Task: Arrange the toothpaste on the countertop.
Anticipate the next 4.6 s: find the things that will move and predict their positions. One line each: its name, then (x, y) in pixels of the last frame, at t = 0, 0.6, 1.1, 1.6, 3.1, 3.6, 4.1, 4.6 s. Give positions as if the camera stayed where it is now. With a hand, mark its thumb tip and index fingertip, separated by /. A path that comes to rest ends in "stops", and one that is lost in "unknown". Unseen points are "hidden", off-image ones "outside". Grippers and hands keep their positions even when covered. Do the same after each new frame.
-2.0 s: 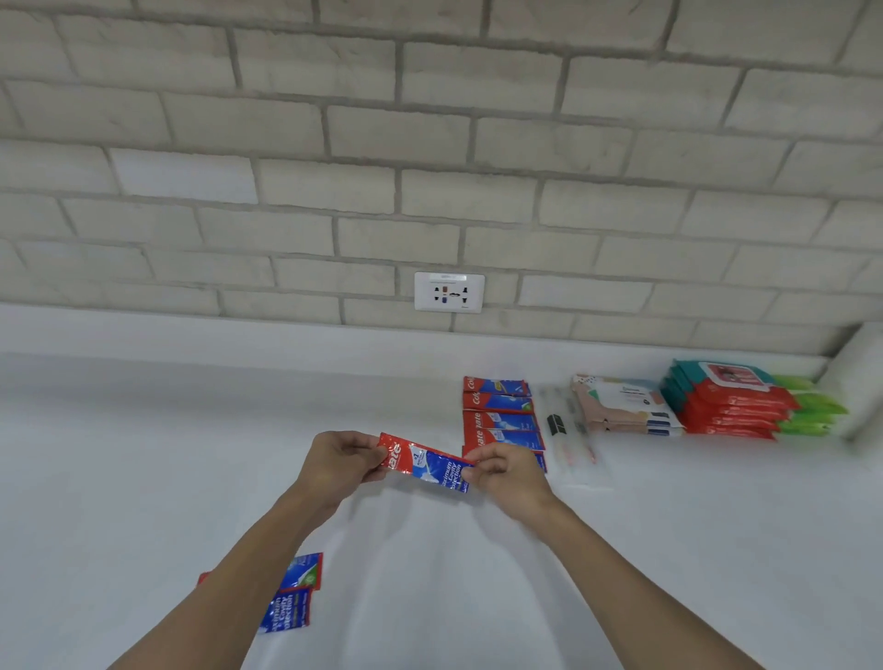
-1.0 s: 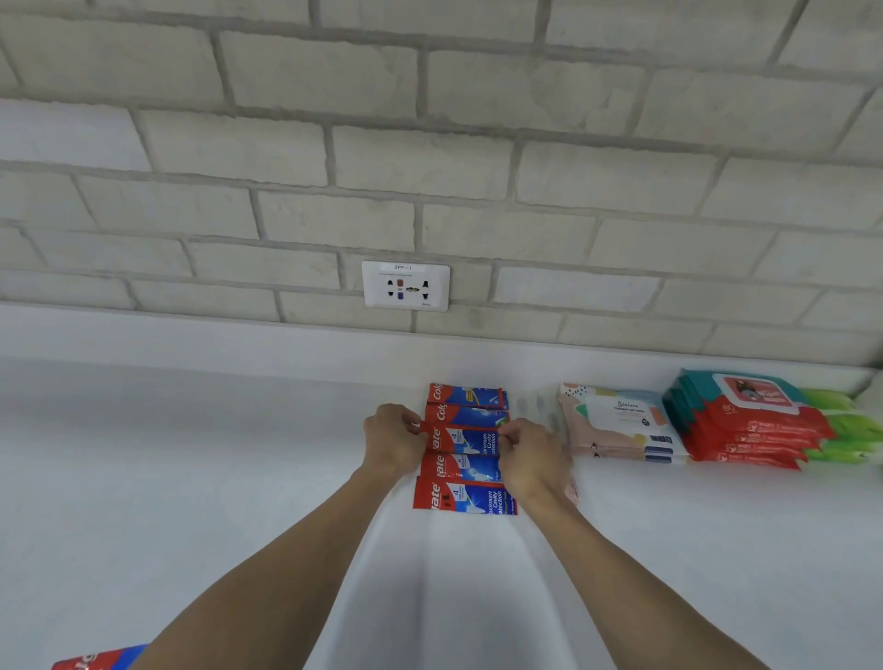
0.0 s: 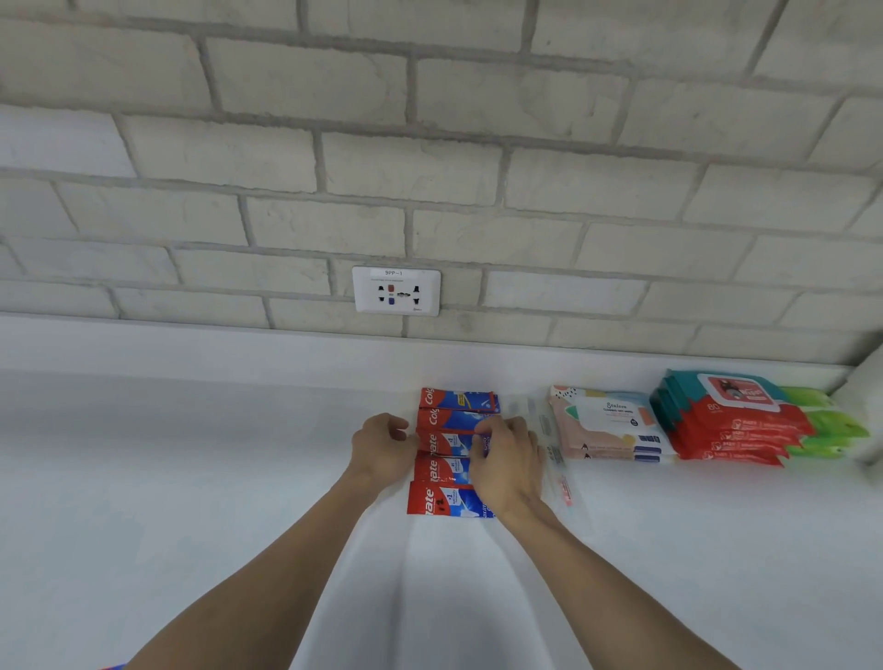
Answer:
Colgate toothpaste sachet with green corner: outside outside outside outside (336, 570) (438, 488) (458, 463) (457, 470)
left hand: (417, 428)/(402, 422) (330, 479)/(339, 461) (184, 582)/(197, 556) outside/(120, 638) (310, 544)/(317, 545) (402, 481)/(396, 466) (427, 459)/(409, 451) (426, 462)/(415, 463)
right hand: (475, 431)/(480, 425) (385, 486)/(375, 474) (215, 615)/(216, 587) outside/(190, 621) (385, 545)/(389, 534) (478, 487)/(490, 469) (493, 458)/(503, 450) (491, 461)/(504, 453)

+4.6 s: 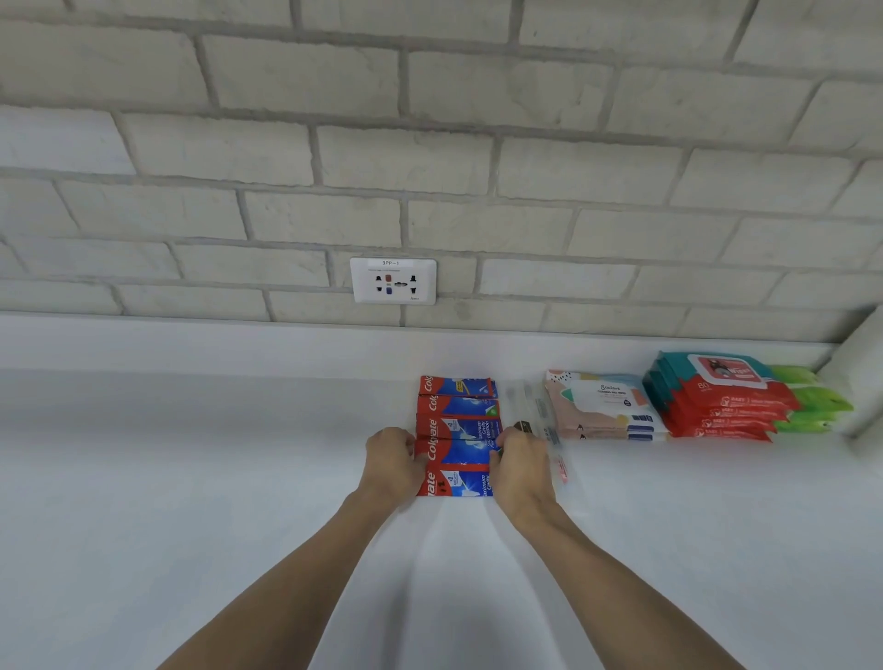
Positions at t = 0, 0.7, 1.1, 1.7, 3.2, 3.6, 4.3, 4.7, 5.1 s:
red and blue Colgate toothpaste sachet: outside outside outside outside (404, 517) (452, 482) (459, 480) stops
left hand: (426, 445)/(416, 447) (386, 459)/(382, 442) (272, 527)/(278, 505) outside (358, 521)/(358, 508) (415, 479)/(394, 462) (422, 469)/(404, 458) stops
right hand: (490, 443)/(502, 435) (452, 458)/(448, 452) (321, 531)/(312, 521) outside/(185, 651) (437, 517)/(445, 501) (487, 478)/(498, 468) stops

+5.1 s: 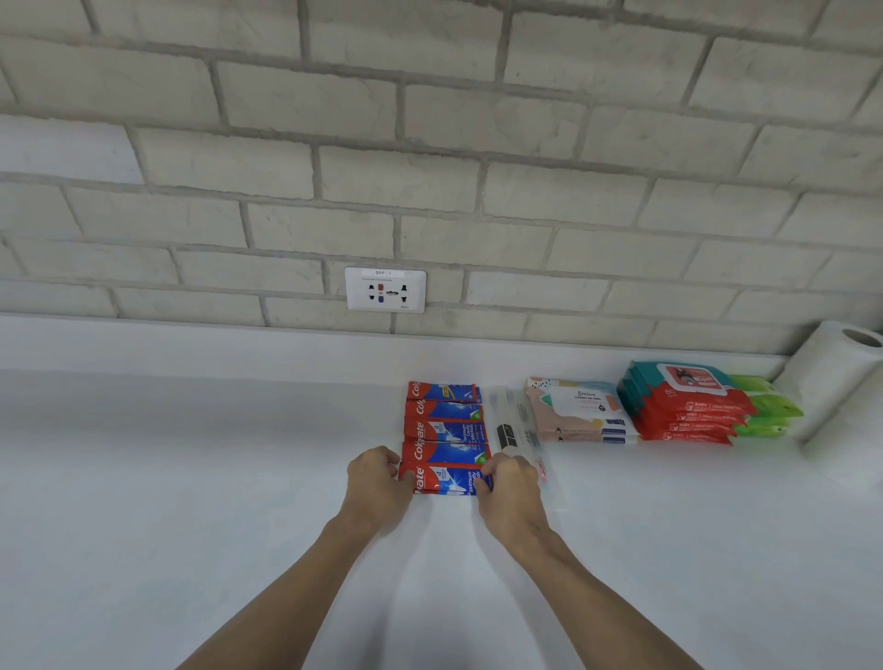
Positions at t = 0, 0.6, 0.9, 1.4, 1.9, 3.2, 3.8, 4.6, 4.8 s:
bunch of Colgate toothpaste sachets: (444, 402) (444, 402) (444, 402) (443, 399) (439, 400) (241, 392) (188, 389) stops
left hand: (414, 463)/(395, 458) (413, 418)/(395, 400) (421, 399)/(408, 380) (421, 396)/(421, 391) (413, 396)/(412, 389) (194, 393)/(206, 376) (140, 396)/(157, 376) (212, 403)/(215, 386) (272, 413)/(275, 394)
right hand: (473, 475)/(483, 462) (480, 424)/(477, 416) (467, 408)/(464, 392) (466, 401)/(467, 390) (460, 403)/(463, 386) (267, 398)/(271, 384) (219, 391)/(219, 379) (280, 408)/(271, 399) (340, 420)/(334, 410)

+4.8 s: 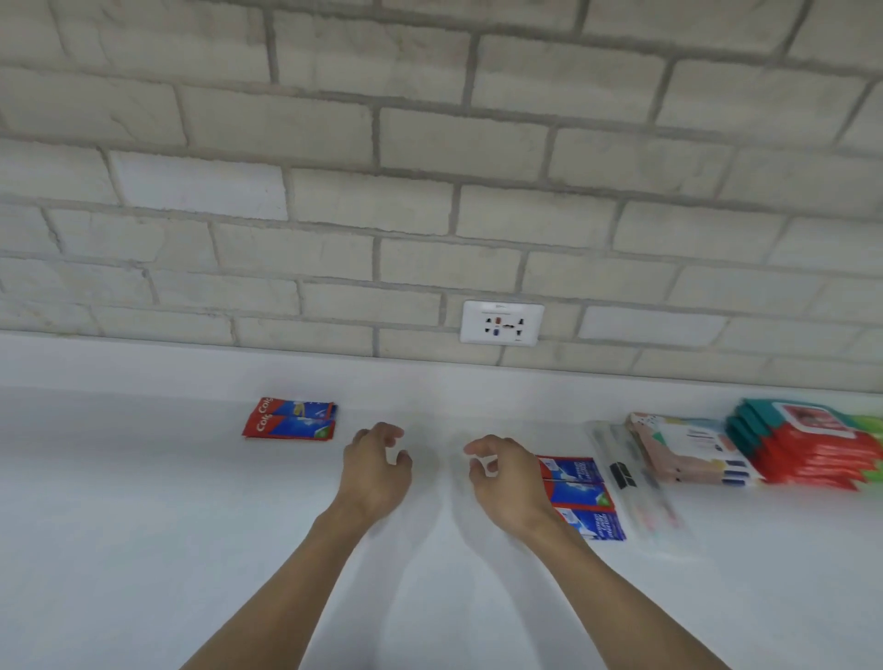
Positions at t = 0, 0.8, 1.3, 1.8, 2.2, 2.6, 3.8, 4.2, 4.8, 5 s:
red and blue Colgate toothpaste sachet: (566, 470) (558, 470) (559, 470) (527, 465) (473, 464) (408, 466) (287, 452) (283, 449) stops
Colgate toothpaste sachet with green corner: (577, 495) (563, 494) (564, 493) (532, 488) (478, 488) (411, 490) (283, 473) (283, 471) (273, 471) (273, 471)
left hand: (401, 449)/(401, 429) (530, 470)/(520, 449) (534, 469)/(526, 459) (494, 467)/(494, 459) (436, 470)/(438, 457) (368, 472)/(368, 452) (236, 457)/(246, 440) (235, 456)/(238, 436) (322, 449)/(329, 430) (388, 464)/(393, 447)
right hand: (472, 458)/(464, 447) (588, 484)/(586, 460) (592, 485)/(591, 461) (556, 481)/(556, 457) (507, 481)/(500, 456) (447, 483)/(442, 461) (312, 469)/(320, 445) (312, 469)/(315, 450) (408, 467)/(395, 462) (461, 479)/(445, 472)

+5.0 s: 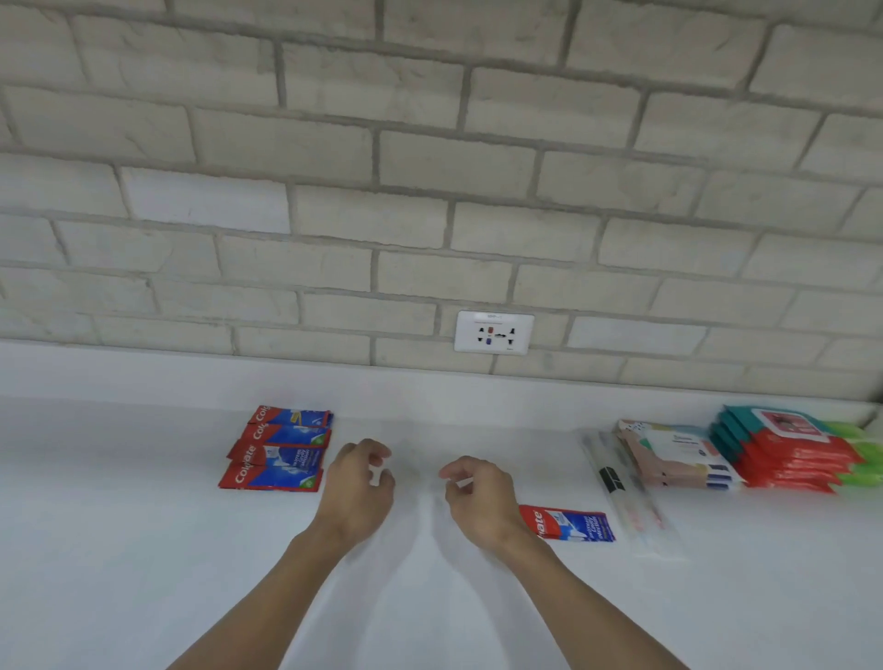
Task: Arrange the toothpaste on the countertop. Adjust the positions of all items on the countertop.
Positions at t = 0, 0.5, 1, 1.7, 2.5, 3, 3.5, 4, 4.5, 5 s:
red and blue Colgate toothpaste sachet: (566, 525) (566, 525) (565, 526) (542, 530) (377, 527) (287, 514) (261, 500) (259, 500) (267, 502) (267, 502)
left hand: (384, 469)/(389, 451) (502, 506)/(497, 480) (531, 529)/(526, 504) (506, 528)/(502, 510) (342, 524)/(337, 502) (255, 513)/(254, 487) (227, 502)/(225, 479) (224, 504)/(214, 479) (283, 501)/(279, 470) (497, 510)/(498, 482)
right hand: (454, 482)/(438, 476) (569, 514)/(555, 503) (593, 537)/(576, 506) (564, 533)/(551, 505) (411, 531)/(399, 505) (326, 521)/(330, 496) (301, 511)/(306, 483) (297, 512)/(300, 488) (371, 512)/(352, 508) (544, 519)/(528, 512)

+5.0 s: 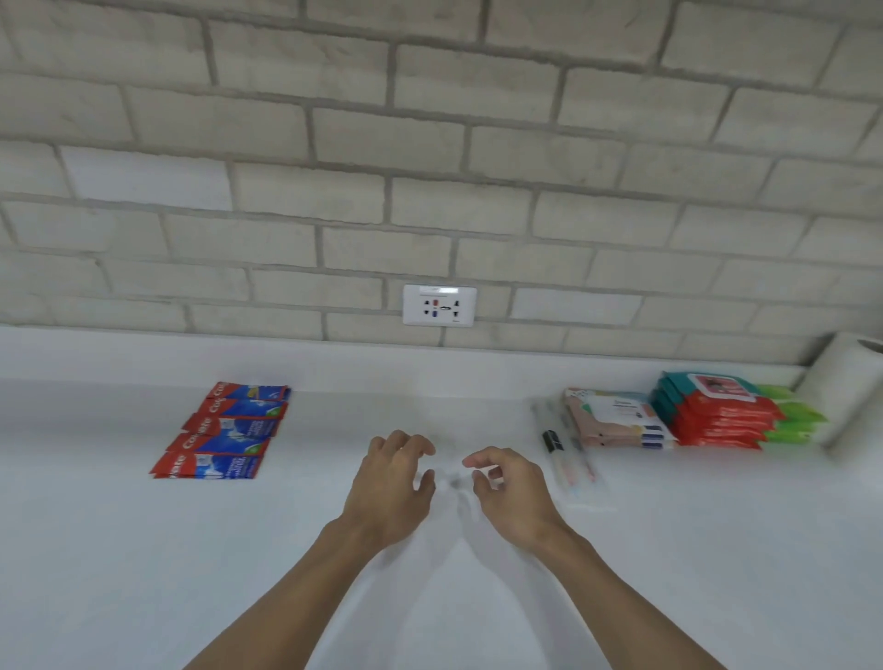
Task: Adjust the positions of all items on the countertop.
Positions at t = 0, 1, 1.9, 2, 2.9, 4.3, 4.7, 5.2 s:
wrapped toothbrush with black label: (555, 445) (559, 441) (532, 445) (518, 446) (374, 446) (318, 433) (322, 422) (345, 438)
toothbrush in clear wrapper: (577, 446) (579, 441) (557, 444) (547, 444) (424, 447) (348, 434) stops
left hand: (430, 463)/(434, 439) (588, 484)/(572, 448) (548, 473)/(535, 455) (533, 475)/(519, 452) (375, 480)/(366, 450) (320, 465)/(315, 435) (350, 454)/(347, 424) (525, 445)/(524, 421)
right hand: (477, 471)/(461, 465) (600, 471)/(583, 457) (574, 481)/(558, 463) (566, 480)/(549, 457) (420, 490)/(421, 473) (340, 468)/(342, 449) (388, 462)/(384, 447) (569, 466)/(557, 453)

